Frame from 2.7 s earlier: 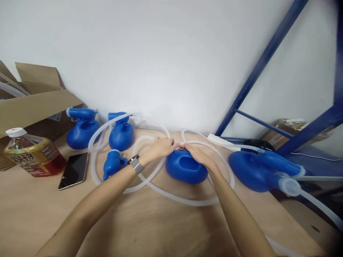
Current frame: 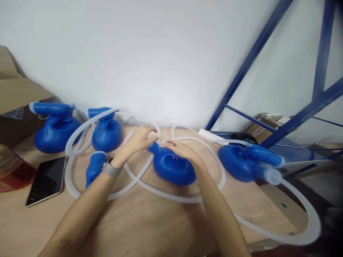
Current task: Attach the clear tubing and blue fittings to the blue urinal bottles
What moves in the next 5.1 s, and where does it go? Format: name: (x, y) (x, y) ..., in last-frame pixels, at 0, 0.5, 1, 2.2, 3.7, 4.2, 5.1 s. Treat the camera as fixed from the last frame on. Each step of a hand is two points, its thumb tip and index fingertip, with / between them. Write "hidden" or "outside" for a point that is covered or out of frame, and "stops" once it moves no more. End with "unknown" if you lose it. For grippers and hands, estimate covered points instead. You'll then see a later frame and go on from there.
blue urinal bottle: (174, 167) (168, 163) (168, 163) (168, 163) (168, 163) (168, 163) (173, 173)
blue funnel fitting: (95, 168) (95, 168) (105, 168) (145, 121) (165, 147) (153, 139) (171, 144)
clear tubing: (180, 199) (175, 192) (170, 197) (187, 199) (195, 168) (189, 177) (182, 201)
right hand: (164, 141)/(162, 144) (164, 143)/(165, 140) (193, 124)/(189, 127) (175, 135)/(171, 131) (198, 132)/(185, 134) (178, 134)/(168, 132) (175, 170)/(180, 155)

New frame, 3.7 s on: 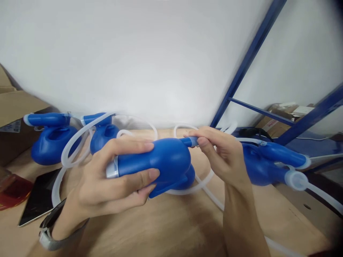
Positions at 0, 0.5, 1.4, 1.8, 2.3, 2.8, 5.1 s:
blue urinal bottle: (185, 178) (185, 178) (174, 183) (182, 190) (167, 186) (167, 186) (167, 153)
blue funnel fitting: (155, 161) (133, 156) (170, 152) hidden (154, 154) (151, 153) (140, 122)
clear tubing: (196, 188) (189, 201) (183, 228) (183, 228) (167, 229) (173, 224) (198, 172)
left hand: (150, 180)/(150, 174) (142, 159)/(143, 142) (172, 162)/(176, 151) (165, 209)/(185, 181) (161, 163)/(159, 148) (151, 165)/(163, 139) unknown
right hand: (197, 138)/(182, 140) (174, 141)/(164, 138) (178, 177)/(182, 159) (186, 191)/(196, 168) (183, 137)/(178, 139) (168, 142)/(166, 147) (181, 141)/(182, 132)

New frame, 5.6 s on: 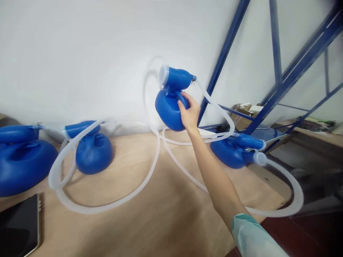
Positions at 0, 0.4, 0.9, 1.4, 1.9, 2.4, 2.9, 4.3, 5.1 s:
blue urinal bottle: (171, 110) (155, 115) (103, 123) (138, 144) (143, 140) (166, 136) stops
blue funnel fitting: (177, 79) (164, 82) (107, 83) (136, 123) (141, 127) (148, 138) stops
clear tubing: (206, 141) (201, 144) (160, 115) (163, 118) (165, 116) (124, 132) stops
blue urinal bottle: (230, 153) (230, 153) (230, 153) (230, 153) (230, 153) (230, 153) (230, 152) (187, 182) (180, 187)
blue funnel fitting: (250, 142) (250, 142) (250, 142) (250, 142) (250, 142) (250, 142) (251, 141) (187, 166) (174, 173)
clear tubing: (257, 212) (257, 212) (257, 212) (257, 212) (257, 212) (257, 212) (257, 212) (208, 143) (132, 163)
clear tubing: (91, 210) (88, 215) (32, 243) (48, 227) (57, 221) (81, 224) stops
translucent funnel cap: (263, 145) (263, 145) (263, 145) (263, 145) (263, 145) (263, 145) (265, 145) (191, 179) (173, 189)
right hand: (177, 100)/(178, 93) (166, 104)/(168, 98) (117, 106)/(120, 101) (146, 133)/(143, 128) (150, 132)/(147, 123) (173, 143)/(174, 141) (246, 157)/(251, 149) (186, 157)/(175, 142) (183, 155)/(171, 150)

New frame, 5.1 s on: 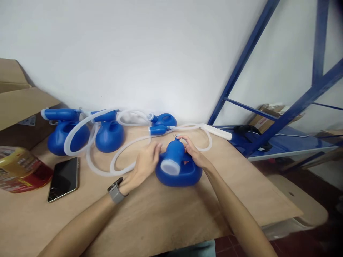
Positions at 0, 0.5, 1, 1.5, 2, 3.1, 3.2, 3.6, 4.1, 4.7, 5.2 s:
blue urinal bottle: (180, 171) (179, 169) (177, 165) (178, 166) (179, 167) (183, 167) (183, 167) (180, 164) stops
blue funnel fitting: (174, 155) (172, 151) (169, 148) (171, 150) (170, 151) (175, 152) (176, 152) (173, 152) (164, 154) (181, 127) (175, 125)
clear tubing: (139, 139) (140, 139) (149, 135) (149, 135) (149, 135) (149, 135) (149, 135) (149, 135) (149, 135) (226, 131) (222, 121)
translucent funnel cap: (170, 167) (167, 161) (166, 158) (169, 160) (167, 161) (174, 162) (175, 162) (170, 162) (156, 160) (171, 123) (150, 118)
white ring gasket: hidden (151, 150) (152, 148) (155, 151) (155, 152) (139, 138) (141, 144) (138, 155) stops
left hand: (160, 144)/(160, 152) (139, 131)/(137, 132) (157, 145)/(151, 149) (160, 153)/(149, 158) (160, 153)/(149, 158) (145, 142)/(136, 146) (147, 144)/(140, 148) (154, 141)/(155, 140) (162, 158)/(159, 145) (170, 134)/(176, 122) (147, 110)/(154, 118)
right hand: (185, 143)/(176, 139) (182, 140)/(177, 136) (175, 135)/(169, 130) (177, 137)/(168, 131) (176, 141)/(168, 133) (180, 140)/(170, 134) (181, 140)/(170, 134) (180, 166)/(170, 133) (174, 162)/(168, 135) (172, 142)/(175, 115) (170, 134)/(171, 118)

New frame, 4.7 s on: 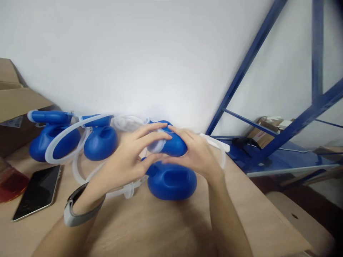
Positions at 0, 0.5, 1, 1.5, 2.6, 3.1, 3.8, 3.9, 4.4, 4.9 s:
blue funnel fitting: (171, 143) (168, 138) (180, 139) (166, 141) (169, 139) (150, 136) (152, 136) (151, 136) (154, 133) (155, 134)
clear tubing: (222, 151) (219, 137) (217, 140) (220, 139) (221, 140) (220, 145) (226, 150) (228, 151) (227, 154) (225, 153)
translucent funnel cap: (155, 143) (138, 130) (122, 155) hidden hidden hidden hidden hidden hidden hidden
white ring gasket: hidden (158, 133) (170, 134) (155, 138) (133, 161) stops
left hand: (159, 150)/(167, 136) (139, 120)/(147, 127) (127, 152)/(125, 151) (152, 139)/(152, 140) (141, 143)/(144, 141) (148, 142)/(145, 124) (149, 135)/(141, 122) (150, 136)/(141, 122) (150, 129)/(143, 124) (150, 127)/(144, 123)
right hand: (164, 156)/(168, 126) (164, 145)/(166, 129) (174, 148)/(176, 129) (165, 151)/(165, 131) (165, 150)/(167, 129) (173, 135)/(167, 130) (178, 137)/(173, 140) (177, 139)/(172, 141) (177, 138)/(172, 138) (173, 139)/(169, 123)

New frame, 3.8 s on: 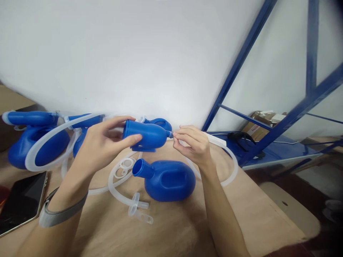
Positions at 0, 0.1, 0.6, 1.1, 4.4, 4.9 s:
blue funnel fitting: (146, 136) (145, 136) (148, 133) (150, 134) (112, 153) (112, 153)
clear tubing: (225, 148) (226, 149) (223, 152) (222, 151) (191, 140) (191, 140)
left hand: (143, 135)/(134, 120) (144, 136)/(134, 120) (143, 128)/(136, 123) (143, 126)/(137, 122) (133, 168)/(133, 162) (128, 167)/(133, 161)
right hand: (175, 136)/(169, 139) (174, 138)/(168, 141) (173, 137)/(168, 137) (169, 138)/(165, 121) unknown

